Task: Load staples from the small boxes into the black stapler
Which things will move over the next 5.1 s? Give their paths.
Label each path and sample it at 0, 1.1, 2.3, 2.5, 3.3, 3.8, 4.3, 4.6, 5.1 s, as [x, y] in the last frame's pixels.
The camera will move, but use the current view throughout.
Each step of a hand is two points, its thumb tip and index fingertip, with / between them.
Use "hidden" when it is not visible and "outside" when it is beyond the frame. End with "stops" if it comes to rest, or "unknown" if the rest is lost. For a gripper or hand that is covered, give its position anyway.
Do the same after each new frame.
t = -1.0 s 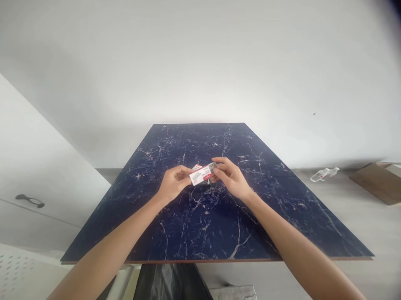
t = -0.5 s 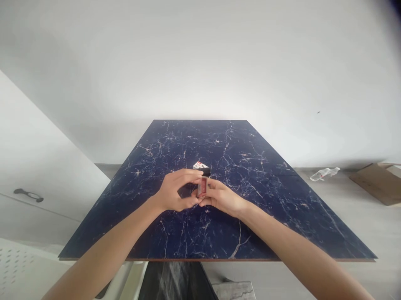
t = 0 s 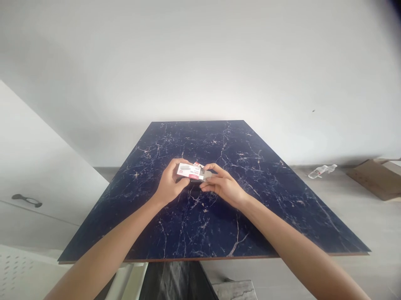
red and white staple box: [190, 172] [192, 176] [195, 175] [198, 179] [206, 202] stops
left hand: [189, 179]/[189, 164] [188, 183]/[194, 170] [196, 182]/[190, 172] [200, 187]/[195, 175] [185, 172]/[187, 168] [181, 174]/[182, 173] [180, 174]/[181, 174] stops
right hand: [206, 178]/[204, 169] [207, 187]/[208, 189] [207, 173]/[212, 174] [206, 184]/[214, 184] [211, 175]/[213, 175] [205, 181]/[205, 178] [223, 170]/[223, 166] [217, 169]/[217, 164] [217, 170]/[216, 164]

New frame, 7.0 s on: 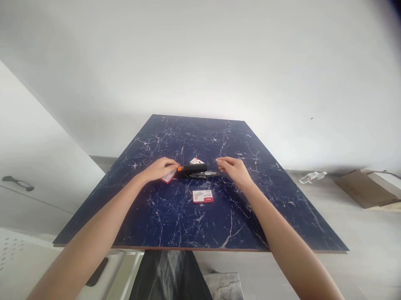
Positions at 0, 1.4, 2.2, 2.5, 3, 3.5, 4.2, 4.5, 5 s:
red and white staple box: [202, 196] [202, 196] [202, 196] [202, 196] [200, 201] [203, 215] [209, 216] [199, 209] [188, 180]
red and white staple box: [169, 177] [169, 177] hidden hidden [168, 174] [181, 187] [183, 180] [183, 181] [183, 186]
black stapler with orange button: [193, 170] [193, 169] [192, 170] [195, 169] [201, 177] stops
left hand: [177, 165]/[180, 168] [178, 169]/[182, 165] [187, 180]/[193, 164] [193, 181]/[196, 160] [174, 184]/[177, 164] [180, 197]/[187, 179] [185, 191]/[192, 166] [182, 194]/[190, 163] [182, 197]/[190, 164]
right hand: [219, 161]/[216, 161] [216, 172]/[223, 175] [210, 182]/[210, 179] [210, 178]/[209, 175] [197, 194]/[210, 196] [199, 201]/[211, 194] [215, 230]/[204, 205] [201, 216]/[195, 208] [189, 152]/[186, 147]

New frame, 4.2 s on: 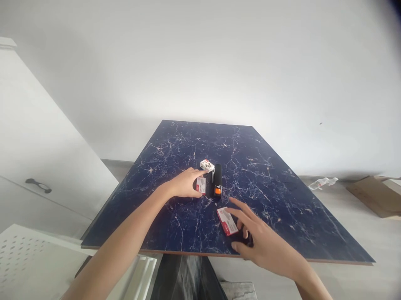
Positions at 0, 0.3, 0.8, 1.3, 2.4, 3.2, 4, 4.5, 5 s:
red and white staple box: [227, 221] [218, 214] [203, 185] [199, 183] [205, 183] [204, 181] [205, 184] [227, 182] [279, 177]
red and white staple box: [200, 185] [201, 185] [202, 191] [199, 189] [206, 189] [205, 188] [205, 190] [227, 189] [249, 187]
black stapler with orange button: [217, 182] [217, 182] [217, 182] [217, 182] [215, 178] [215, 179] [215, 181] [236, 171] [286, 167]
small white printed box: [207, 165] [207, 165] [207, 165] [203, 167] [204, 166] [203, 168] [204, 170] [225, 169] [272, 164]
left hand: [202, 196]/[207, 170] [200, 198]/[206, 168] [200, 201]/[206, 169] [199, 199]/[203, 171] [205, 193]/[211, 176] [210, 194]/[209, 168] [209, 198]/[209, 166] [232, 196]/[232, 164] [288, 188]/[277, 158]
right hand: [236, 235]/[224, 210] [222, 221]/[216, 213] [205, 157]/[201, 152] [200, 156]/[201, 155] [215, 170]/[214, 169] [215, 171]/[213, 170] [214, 173]/[216, 173] [237, 179]/[237, 180] [284, 168]/[287, 168]

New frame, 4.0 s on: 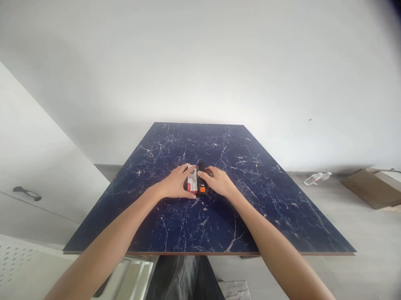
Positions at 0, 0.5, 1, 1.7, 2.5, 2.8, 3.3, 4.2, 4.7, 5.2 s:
red and white staple box: [192, 183] [215, 181] [267, 173] [267, 174] [267, 174] [267, 174] [267, 174] [242, 172] [231, 171] hidden
red and white staple box: [192, 190] [215, 187] [236, 185] [268, 181] [268, 181] [268, 181] [268, 181] [243, 178] [232, 176] hidden
black stapler with orange button: [202, 180] [223, 170] [273, 163] [276, 168] [276, 168] [276, 168] [276, 168] [276, 168] [238, 159] [161, 161]
small white printed box: [193, 170] [214, 168] [261, 161] [260, 163] [260, 163] [260, 163] [260, 163] [237, 161] [227, 160] [158, 155]
left hand: [196, 197]/[197, 165] [219, 194]/[219, 162] [275, 185]/[265, 155] [204, 173]/[202, 160] [212, 186]/[214, 168] [208, 185]/[207, 166] [208, 187]/[207, 167] [207, 179]/[207, 169] [163, 161]/[164, 154] [153, 157]/[156, 160]
right hand: [200, 172]/[204, 172] [223, 177]/[224, 178] [271, 165]/[275, 164] [212, 174]/[214, 152] [205, 183]/[206, 163] [205, 185]/[205, 165] [204, 191]/[203, 168] [241, 155]/[249, 143] [235, 164]/[239, 158] [168, 154]/[167, 157]

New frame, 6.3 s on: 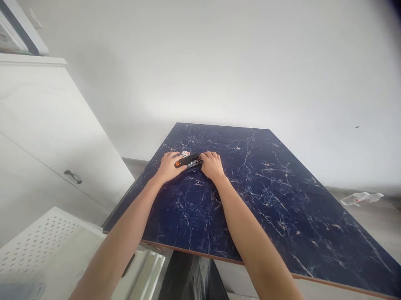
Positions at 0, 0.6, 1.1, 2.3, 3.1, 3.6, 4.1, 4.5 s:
red and white staple box: hidden hidden hidden hidden [188, 168] [189, 166] [189, 163] [192, 160]
black stapler with orange button: [189, 161] [190, 160] [189, 160] [190, 155] [189, 154] [192, 153] stops
left hand: [186, 165]/[184, 160] [187, 165]/[185, 159] [188, 164]/[185, 156] [192, 166]/[191, 159] [185, 160]/[185, 161] [190, 172]/[190, 171] [189, 167]/[194, 161] [191, 166]/[193, 157]
right hand: [206, 162]/[200, 158] [216, 156]/[216, 152] [199, 163]/[196, 160] [202, 158]/[198, 153] [204, 163]/[200, 161] [196, 166]/[192, 163] [198, 162]/[196, 158] [197, 161]/[197, 159]

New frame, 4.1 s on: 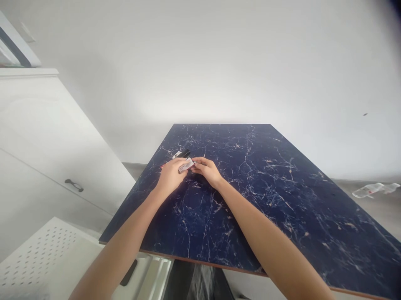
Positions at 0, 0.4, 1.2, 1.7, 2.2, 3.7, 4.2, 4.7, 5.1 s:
red and white staple box: [185, 166] [187, 162] [189, 165] [189, 163] [189, 163] [189, 159] [157, 161] [169, 152] [168, 165]
left hand: [185, 170]/[190, 163] [187, 169]/[188, 160] [186, 168]/[189, 160] [186, 165]/[186, 160] [186, 165]/[185, 162] [182, 158]/[182, 155] [156, 156]/[156, 158] [170, 156]/[166, 149] [197, 173]/[201, 166]
right hand: [195, 165]/[192, 161] [193, 163]/[193, 161] [192, 164]/[195, 163] [204, 156]/[201, 162] [206, 155]/[206, 155] [199, 159]/[195, 157] [198, 163]/[195, 162] [234, 165]/[230, 165] [233, 168]/[228, 167]

